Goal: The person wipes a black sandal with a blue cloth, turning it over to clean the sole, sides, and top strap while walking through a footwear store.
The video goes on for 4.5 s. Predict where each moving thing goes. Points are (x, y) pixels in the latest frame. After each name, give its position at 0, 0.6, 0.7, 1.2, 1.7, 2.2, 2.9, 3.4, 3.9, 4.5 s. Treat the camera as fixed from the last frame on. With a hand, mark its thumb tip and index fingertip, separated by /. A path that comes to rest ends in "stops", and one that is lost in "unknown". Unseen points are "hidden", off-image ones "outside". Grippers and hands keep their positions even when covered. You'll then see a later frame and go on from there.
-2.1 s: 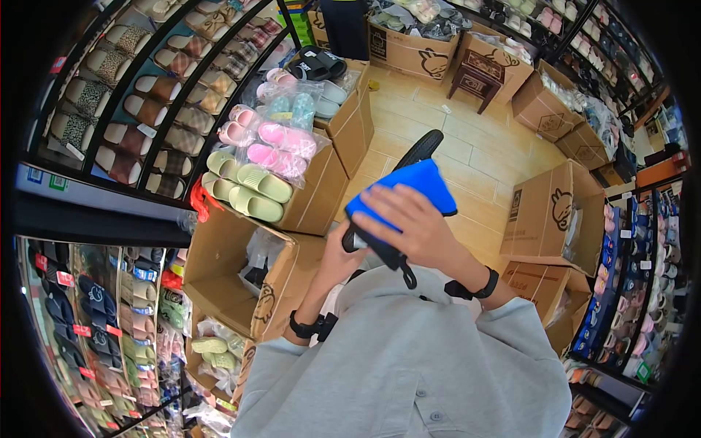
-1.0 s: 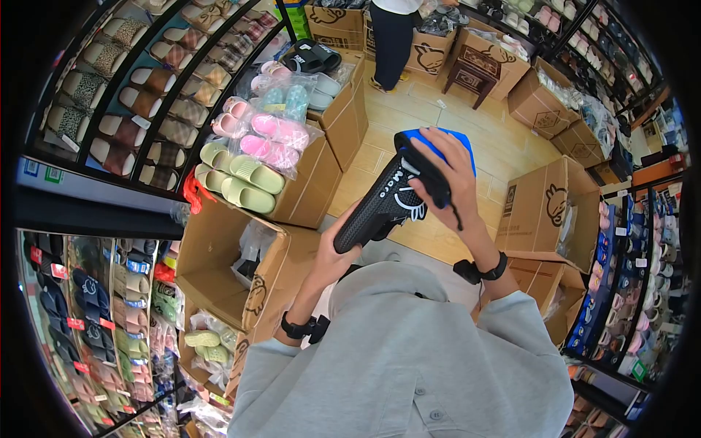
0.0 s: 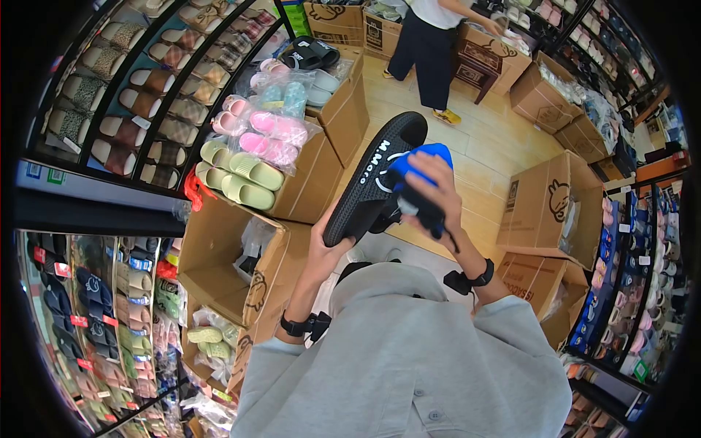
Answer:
black sandal with white lettering: (376, 181) (371, 184) (366, 188) (349, 186) (318, 171) (316, 154) (337, 159) (343, 164) (347, 174) (347, 172)
blue and black cleaning cloth: (422, 184) (423, 177) (419, 179) (393, 171) (341, 156) (322, 145) (390, 129) (354, 160) (385, 154) (411, 142)
left hand: (351, 240)/(346, 195) (362, 235)/(335, 191) (362, 240)/(335, 201) (358, 245)/(343, 216) (329, 180)/(329, 168) (315, 169)/(324, 166) (334, 162)/(344, 150) (354, 170)/(366, 164) (362, 180)/(370, 173) (353, 178)/(362, 160)
right hand: (397, 216)/(401, 176) (398, 188)/(414, 158) (394, 191)/(409, 164) (375, 182)/(383, 158) (325, 173)/(322, 155) (308, 166)/(314, 131) (379, 130)/(391, 100) (339, 180)/(312, 168) (355, 169)/(353, 140) (372, 153)/(395, 118)

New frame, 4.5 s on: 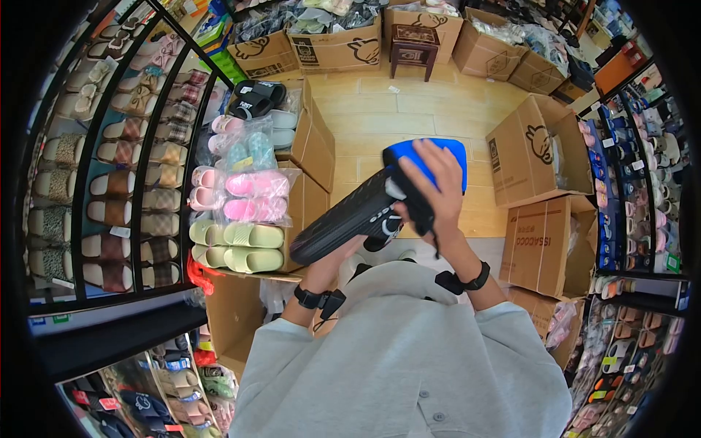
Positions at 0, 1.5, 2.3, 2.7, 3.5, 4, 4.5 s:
black sandal with white lettering: (355, 215) (352, 205) (317, 227) (299, 241) (309, 235) (304, 209) (318, 215)
blue and black cleaning cloth: (425, 177) (397, 180) (320, 220) (292, 204) (291, 181) (297, 192) (318, 236)
left hand: (364, 219)/(364, 197) (361, 203)/(346, 175) (290, 203)/(323, 197) (281, 210)/(309, 206) (293, 206)/(316, 205) (283, 200)/(301, 194) (305, 207)/(328, 206)
right hand: (389, 201)/(401, 158) (381, 189)/(388, 154) (310, 259)/(300, 223) (296, 228)/(274, 205) (290, 205)/(274, 174) (309, 218)/(282, 221) (334, 257)/(306, 272)

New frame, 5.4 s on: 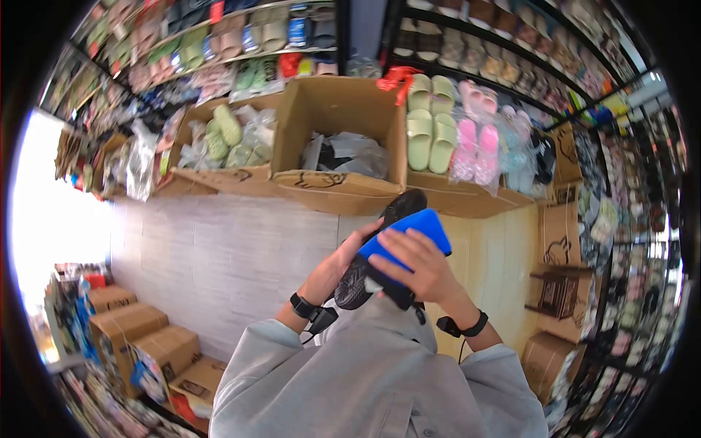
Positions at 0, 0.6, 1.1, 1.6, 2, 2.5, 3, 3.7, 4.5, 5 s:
black sandal with white lettering: (375, 252) (325, 248) (312, 299) (299, 322) (264, 317) (239, 313) (220, 312) (180, 281) (158, 246) (148, 247)
blue and black cleaning cloth: (403, 250) (323, 307) (310, 278) (273, 288) (248, 328) (204, 292) (186, 301) (142, 244) (139, 208) (118, 224)
left hand: (376, 219)/(401, 234) (315, 252)/(340, 248) (284, 294)/(302, 280) (284, 314)/(281, 293) (250, 329)/(252, 310) (219, 299)/(234, 291) (200, 303)/(212, 292) (163, 272)/(172, 263) (151, 238)/(158, 228) (141, 235)/(148, 224)
right hand: (383, 283)/(372, 256) (334, 341)/(306, 342) (333, 327)/(296, 307) (295, 320)/(256, 314) (280, 367)/(240, 359) (215, 307)/(189, 288) (205, 323)/(179, 311) (148, 260)/(133, 244) (145, 229)/(129, 217) (126, 237)/(111, 229)

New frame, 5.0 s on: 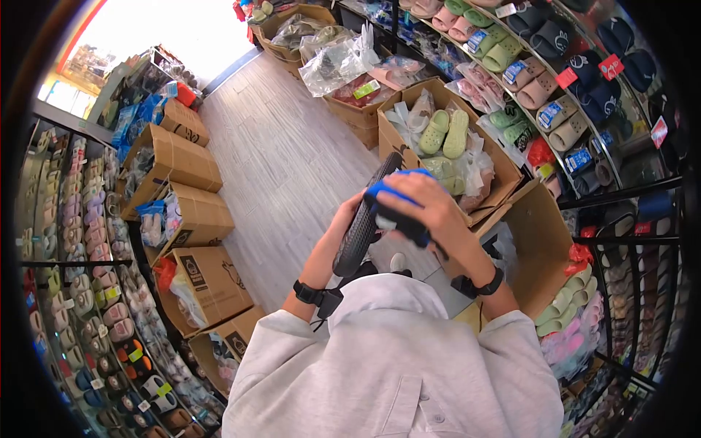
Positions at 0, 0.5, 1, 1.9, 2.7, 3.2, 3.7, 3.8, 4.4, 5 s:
black sandal with white lettering: (363, 219) (307, 192) (282, 198) (301, 150) (335, 130) (331, 98) (306, 132) (298, 114) (268, 121) (258, 121)
blue and black cleaning cloth: (400, 203) (295, 200) (289, 167) (291, 139) (362, 76) (321, 94) (305, 66) (276, 82) (255, 81) (253, 70)
left hand: (366, 199)/(385, 198) (300, 183)/(315, 182) (282, 176)/(302, 174) (285, 159)/(297, 149) (328, 106)/(344, 112) (316, 98)/(329, 100) (306, 113)/(318, 115) (295, 102)/(307, 104) (268, 99)/(282, 105) (252, 101)/(267, 103)
right hand: (393, 227)/(382, 194) (303, 224)/(275, 223) (292, 187)/(268, 173) (295, 175)/(269, 159) (358, 95)/(346, 74) (319, 124)/(292, 107) (295, 88)/(286, 69) (268, 109)/(252, 93) (251, 104)/(240, 90) (248, 89)/(240, 76)

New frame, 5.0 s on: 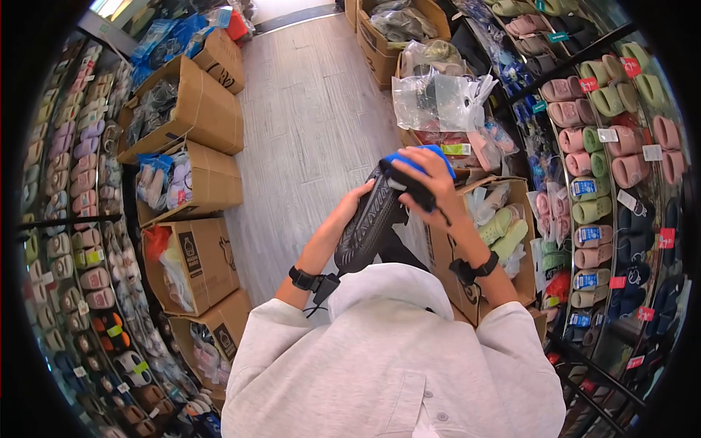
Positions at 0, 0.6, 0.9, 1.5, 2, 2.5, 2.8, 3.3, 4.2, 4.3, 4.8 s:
black sandal with white lettering: (372, 219) (398, 182) (421, 154) (415, 149) (400, 115) (336, 111) (319, 120) (293, 101) (296, 60) (298, 63) (311, 36)
blue and black cleaning cloth: (417, 174) (459, 149) (464, 183) (462, 160) (430, 127) (373, 87) (354, 76) (313, 87) (312, 15) (310, 11) outside
left hand: (373, 181)/(391, 194) (393, 148)/(413, 161) (414, 130)/(432, 144) (409, 132)/(422, 141) (396, 102)/(403, 101) (333, 97)/(349, 91) (318, 102)/(333, 107) (297, 99)/(304, 83) (303, 59)/(300, 49) (296, 52)/(303, 51) (305, 25)/(313, 28)
right hand: (397, 201)/(394, 168) (445, 171)/(446, 137) (463, 213)/(447, 211) (462, 189)/(448, 182) (427, 161)/(408, 144) (370, 122)/(346, 97) (354, 109)/(331, 85) (316, 117)/(287, 106) (309, 26)/(299, 10) (304, 28)/(292, 11) (315, 7)/outside

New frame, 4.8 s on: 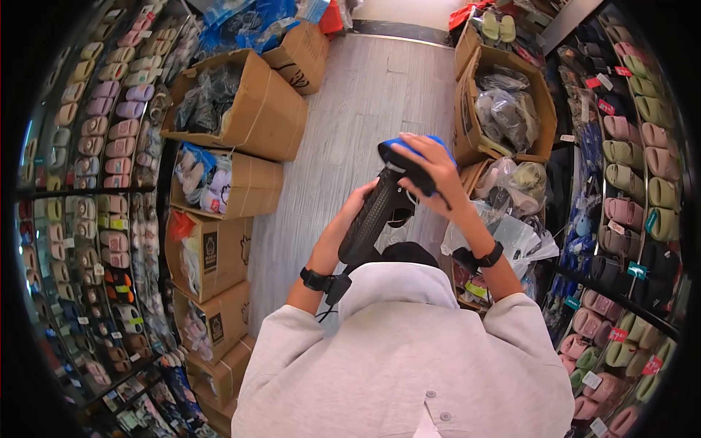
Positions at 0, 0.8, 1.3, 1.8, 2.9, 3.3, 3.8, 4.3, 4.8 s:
black sandal with white lettering: (377, 210) (400, 173) (398, 175) (402, 190) (434, 176) (434, 176) (429, 179) (437, 179) (427, 192)
blue and black cleaning cloth: (416, 162) (409, 196) (401, 192) (431, 161) (458, 172) (470, 158) (495, 145) (503, 168) (492, 170)
left hand: (376, 190)/(388, 183) (397, 189)/(399, 159) (382, 178)/(398, 173) (398, 184)/(410, 175) (425, 180)/(430, 165) (423, 171)/(434, 162) (439, 156)/(445, 157) (440, 151)/(454, 164) (430, 176)/(436, 172)
right hand: (398, 180)/(397, 148) (396, 235)/(373, 220) (392, 236)/(368, 219) (408, 202)/(398, 165) (440, 216)/(427, 187) (451, 203)/(443, 165) (472, 166)/(480, 131) (481, 188)/(489, 158) (471, 196)/(475, 164)

